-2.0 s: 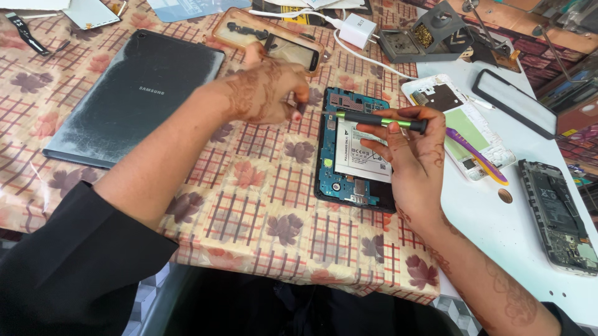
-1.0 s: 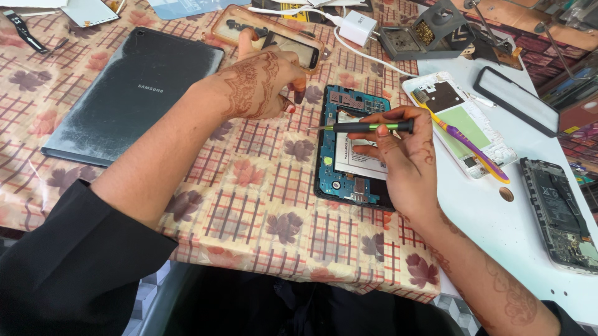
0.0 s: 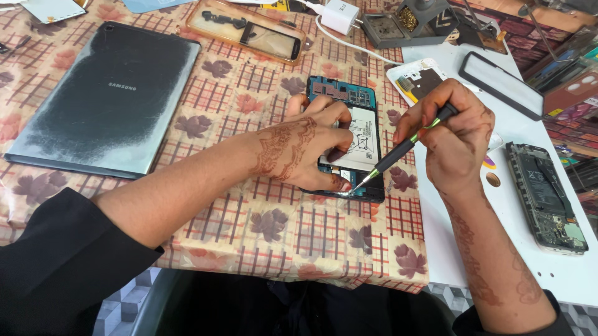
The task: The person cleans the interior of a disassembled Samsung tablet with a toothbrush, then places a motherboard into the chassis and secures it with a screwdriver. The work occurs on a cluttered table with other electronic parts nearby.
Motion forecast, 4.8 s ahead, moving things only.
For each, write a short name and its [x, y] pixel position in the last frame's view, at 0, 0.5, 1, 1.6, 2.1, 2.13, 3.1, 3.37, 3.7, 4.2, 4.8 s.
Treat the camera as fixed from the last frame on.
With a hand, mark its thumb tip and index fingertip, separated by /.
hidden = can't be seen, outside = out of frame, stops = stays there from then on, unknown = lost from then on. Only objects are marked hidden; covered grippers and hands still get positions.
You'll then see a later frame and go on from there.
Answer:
green and black screwdriver: [404, 147] [402, 151] [404, 151] [405, 152] [387, 158] [384, 159] [401, 177] [397, 186] [402, 171] [400, 166] [395, 178]
left hand: [341, 195]/[332, 158] [343, 196]/[330, 160] [343, 196]/[330, 160] [343, 195]/[329, 160] [344, 196]/[329, 162] [343, 196]/[329, 162] [341, 200]/[327, 163] [334, 204]/[342, 164] [325, 206]/[341, 192] [324, 202]/[338, 197] [327, 204]/[335, 196]
right hand: [433, 137]/[430, 126] [432, 138]/[430, 129] [434, 138]/[432, 130] [433, 139]/[434, 131] [381, 156]/[411, 128] [377, 159]/[412, 124] [378, 206]/[449, 165] [372, 208]/[436, 169] [378, 189]/[444, 148] [383, 187]/[430, 139] [382, 194]/[430, 157]

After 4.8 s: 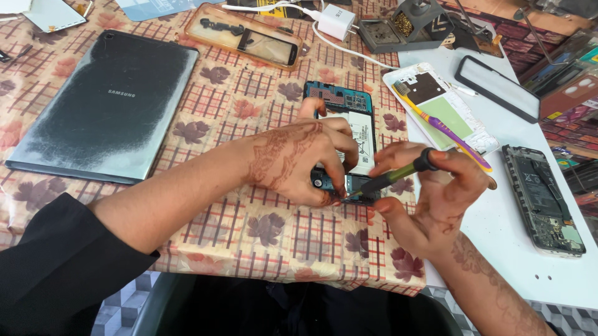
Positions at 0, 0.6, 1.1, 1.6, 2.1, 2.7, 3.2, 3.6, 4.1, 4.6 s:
green and black screwdriver: [388, 178] [389, 169] [422, 136] [408, 144] [336, 57] [325, 61] [326, 62] [346, 61] [368, 53] [426, 36]
left hand: [322, 205]/[330, 197] [321, 204]/[332, 197] [327, 193]/[334, 187] [318, 127]/[319, 107] [257, 92]/[274, 66] [259, 107]/[273, 87] [258, 109]/[275, 90] [284, 108]/[290, 74] [316, 155]/[302, 68] [313, 157]/[308, 75]
right hand: [375, 194]/[420, 158] [381, 179]/[388, 165] [428, 128]/[472, 110] [402, 138]/[453, 98] [332, 50]/[377, 16] [315, 61]/[358, 26] [317, 62]/[361, 28] [344, 50]/[391, 23] [373, 39]/[416, 25] [426, 26]/[476, 9]

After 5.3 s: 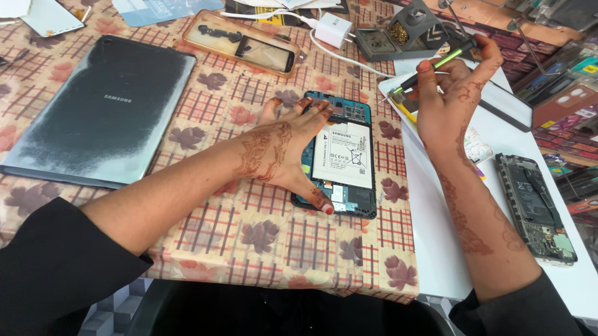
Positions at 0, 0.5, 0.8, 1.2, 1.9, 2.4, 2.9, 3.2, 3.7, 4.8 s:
green and black screwdriver: [426, 71] [417, 72] [413, 72] [409, 77] [366, 87] [399, 78] [389, 86] [385, 79] [367, 70] [365, 77]
opened Samsung tablet with white battery: [335, 153] [335, 153] [335, 153] [335, 153] [335, 153] [335, 153] [335, 153] [335, 153] [333, 169] [339, 175]
left hand: [321, 214]/[324, 110] [321, 216]/[325, 118] [321, 216]/[324, 119] [320, 221]/[327, 119] [311, 113]/[308, 98] [257, 116]/[263, 106] [287, 126]/[288, 85] [308, 164]/[305, 91] [304, 176]/[311, 95] [308, 184]/[318, 100]
right hand: [425, 69]/[473, 44] [419, 73]/[468, 47] [413, 74]/[457, 51] [408, 79]/[454, 63] [373, 87]/[420, 69] [397, 77]/[443, 65] [393, 86]/[429, 70] [385, 77]/[422, 56] [355, 88]/[401, 35] [350, 94]/[401, 52]

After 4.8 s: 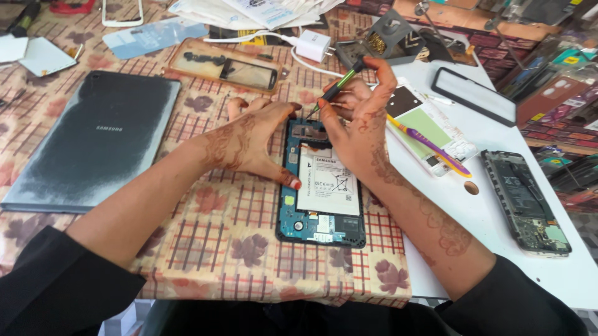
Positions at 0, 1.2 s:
right hand: [324, 104]/[365, 63] [323, 96]/[358, 53]

